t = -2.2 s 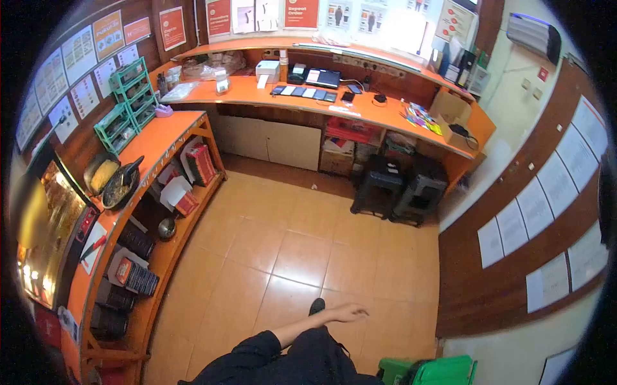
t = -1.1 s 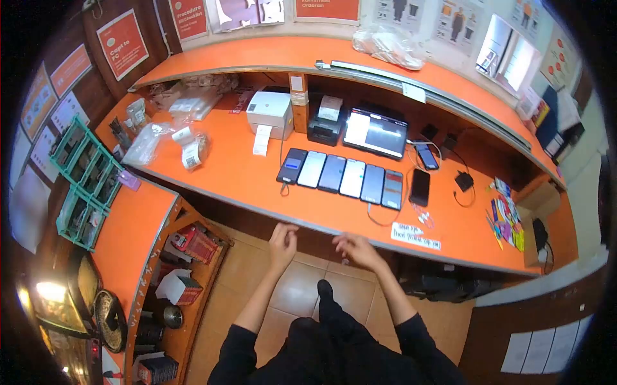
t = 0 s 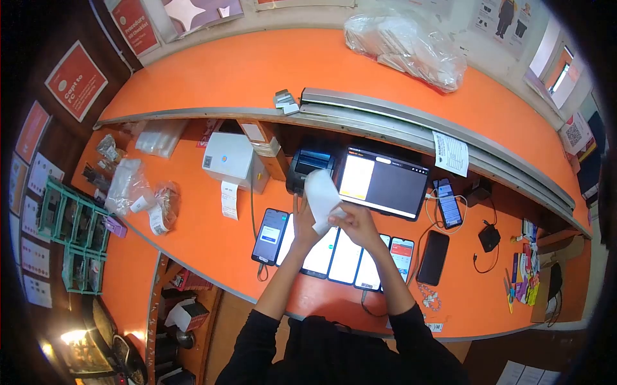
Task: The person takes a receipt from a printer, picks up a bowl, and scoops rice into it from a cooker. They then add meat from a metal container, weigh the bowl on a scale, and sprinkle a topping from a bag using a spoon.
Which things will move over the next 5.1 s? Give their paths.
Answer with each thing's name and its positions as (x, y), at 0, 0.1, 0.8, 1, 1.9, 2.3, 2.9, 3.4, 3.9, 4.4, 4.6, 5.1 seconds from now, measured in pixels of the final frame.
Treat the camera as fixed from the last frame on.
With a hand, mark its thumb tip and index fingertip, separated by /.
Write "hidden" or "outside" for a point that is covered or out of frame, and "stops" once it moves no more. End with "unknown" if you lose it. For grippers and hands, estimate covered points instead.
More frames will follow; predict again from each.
white printed receipt: (323, 199) (332, 230) (315, 265) (313, 274) (314, 282) (295, 295) (270, 296) (275, 277) (276, 277) (287, 280) (285, 282) (227, 290)
left hand: (335, 217)/(328, 195) (333, 211)/(325, 188) (318, 284)/(320, 266) (314, 291)/(321, 271) (313, 308)/(319, 301) (295, 321)/(290, 296) (278, 319)/(259, 282) (283, 316)/(266, 267) (283, 313)/(273, 266) (294, 309)/(292, 276) (293, 309)/(285, 276) (249, 313)/(225, 284)
right hand: (330, 220)/(330, 216) (332, 233)/(330, 228) (317, 240)/(321, 240) (314, 242)/(316, 239) (319, 257)/(315, 253) (309, 239)/(302, 238) (263, 258)/(271, 261) (269, 252)/(271, 241) (275, 239)/(277, 232) (329, 219)/(328, 211) (350, 216)/(352, 200) (311, 219)/(311, 205)

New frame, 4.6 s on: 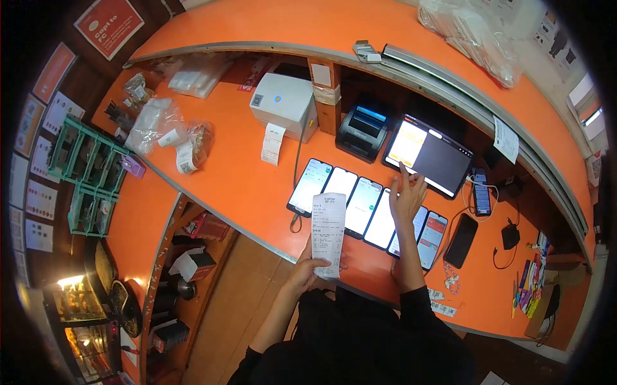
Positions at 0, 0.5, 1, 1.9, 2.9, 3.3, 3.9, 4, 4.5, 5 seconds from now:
white printed receipt: (328, 235) (257, 237) (165, 267) (139, 218) (137, 225) (135, 242) hidden hidden hidden hidden
small stapler: hidden hidden hidden (112, 154) (134, 219) (128, 237) hidden hidden hidden hidden
left hand: (329, 266)/(324, 229) (279, 264)/(255, 230) (186, 274)/(169, 267) (157, 224)/(146, 220) (158, 235)/(144, 231) (123, 352)/(124, 336) unknown
right hand: (399, 179)/(404, 164) (363, 174)/(366, 160) (184, 216)/(181, 213) (119, 165)/(118, 156) (140, 222)/(139, 216) (133, 272)/(140, 267) (141, 361)/(144, 359) outside outside outside

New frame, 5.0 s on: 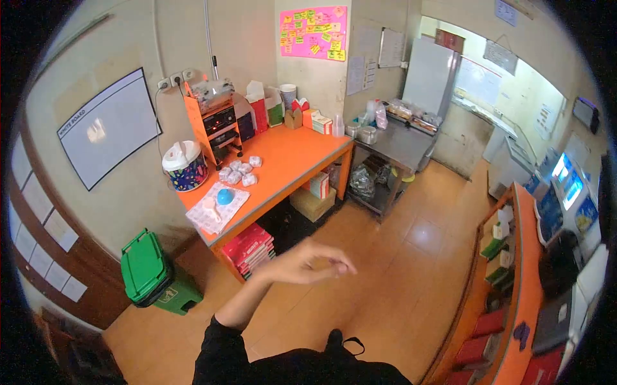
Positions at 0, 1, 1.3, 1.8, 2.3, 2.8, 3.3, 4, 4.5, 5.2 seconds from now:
blue and white paper bowl: hidden hidden hidden (288, 85) (295, 143) (300, 149) stops
stack of paper bowls: (288, 94) (288, 94) (287, 91) (292, 76) (296, 91) (288, 91) (288, 88) stops
round translucent divided insert: hidden hidden hidden hidden hidden hidden (284, 92) (286, 91) (287, 91) (289, 73)
left hand: (342, 275)/(350, 272) (325, 123)/(327, 122) (311, 115)/(312, 115) (307, 101)/(295, 94) (304, 133)/(291, 128) (308, 134)/(297, 133) (297, 92)/(284, 87) stops
right hand: (381, 370)/(382, 373) (299, 94)/(299, 88) (291, 92)/(289, 88) (294, 78)/(293, 75) (296, 91)/(297, 89) (288, 93)/(288, 92) (287, 92)/(286, 92) (289, 91)/(288, 92) (289, 91)/(288, 91) (293, 72)/(293, 71)

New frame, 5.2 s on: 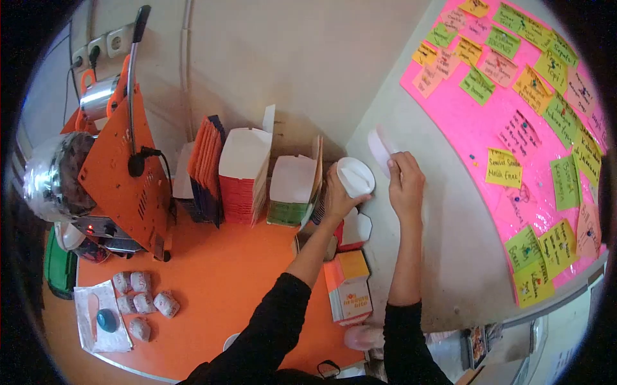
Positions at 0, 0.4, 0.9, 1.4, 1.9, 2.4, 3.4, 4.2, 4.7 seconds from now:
blue and white paper bowl: (234, 345) (234, 345) (234, 345) (234, 345) (234, 345) (234, 345) (234, 345) (277, 358) outside
stack of paper bowls: (353, 181) (349, 187) (353, 186) (347, 174) (338, 155) stops
round translucent divided insert: (382, 152) (304, 309) (301, 303) (301, 303) (301, 303) (301, 303) (301, 303) (312, 334) outside
open brown cardboard box: (313, 243) (313, 243) (313, 243) (313, 243) (313, 243) (315, 246) (338, 231) (346, 238) (346, 238)
open red and white box: (354, 230) (354, 230) (354, 230) (354, 230) (354, 230) (353, 226) (341, 196) stops
left hand: (366, 198)/(337, 164) (317, 251)/(316, 230) (241, 292)/(245, 290) (279, 252)/(282, 231) (291, 214)/(288, 194) (299, 244)/(289, 230) (328, 232)/(329, 230) (248, 345)/(255, 334) outside
right hand: (389, 171)/(389, 169) (300, 314)/(303, 311) (322, 212)/(338, 197) (337, 194)/(358, 176) (337, 171)/(355, 151) (336, 242)/(345, 241) (358, 211)/(364, 197) (316, 353)/(318, 345) outside

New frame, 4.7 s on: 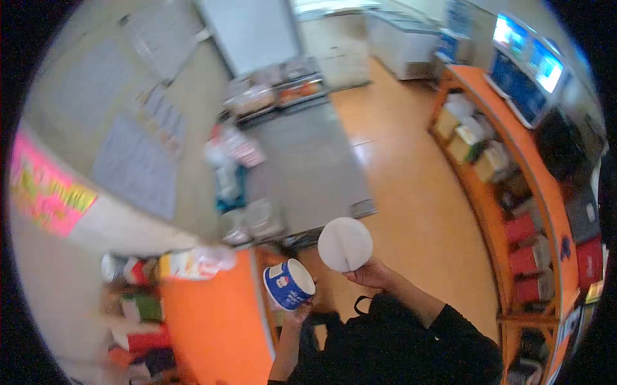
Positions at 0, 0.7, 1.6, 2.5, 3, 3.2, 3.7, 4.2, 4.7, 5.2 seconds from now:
blue and white paper bowl: (289, 284) (491, 166) (534, 152) stops
round translucent divided insert: (345, 244) (518, 183) (546, 173) stops
black rice cooker lid: (569, 140) (569, 140) (569, 140) (570, 133) (586, 119) stops
blue plastic rice scoop: hidden hidden hidden (579, 91) (584, 113) (572, 120) (563, 113) (562, 112) (564, 117) (575, 138)
left hand: (288, 288)/(305, 279) (485, 165)/(483, 167) (548, 133)/(545, 124) (575, 124)/(573, 126) unknown
right hand: (351, 263)/(337, 260) (521, 191)/(517, 189) (575, 104)/(575, 107) unknown

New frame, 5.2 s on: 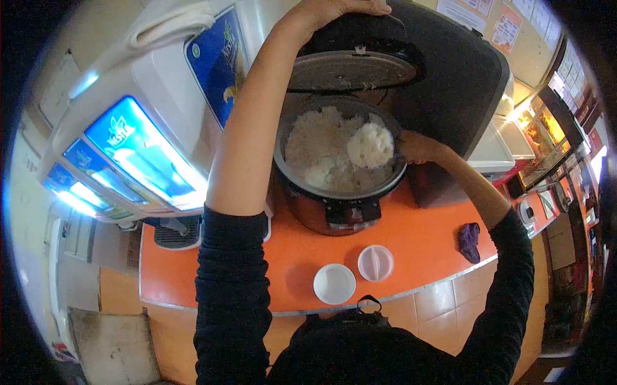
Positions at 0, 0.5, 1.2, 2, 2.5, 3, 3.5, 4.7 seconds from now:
blue and white paper bowl: (335, 284) (335, 284) (335, 280) (333, 278) (334, 278) (316, 286) (315, 290) (484, 285)
round translucent divided insert: (375, 263) (375, 263) (375, 263) (375, 263) (375, 263) (375, 263) (375, 263) (488, 283)
black rice cooker lid: (354, 56) (339, 142) stops
blue plastic rice scoop: (371, 146) (345, 276) (339, 276) (335, 281) (342, 274) hidden hidden hidden
left hand: (390, 11)/(382, 14) (379, 208)/(354, 164) (325, 295)/(317, 280) (331, 293)/(335, 290) (328, 293)/(332, 284) (310, 302)/(313, 293) (302, 306)/(303, 292) (482, 284)/(477, 277)
right hand: (400, 163)/(402, 160) (366, 282)/(368, 286) (361, 275)/(357, 258) (352, 276)/(354, 275) (358, 270)/(361, 266) unknown

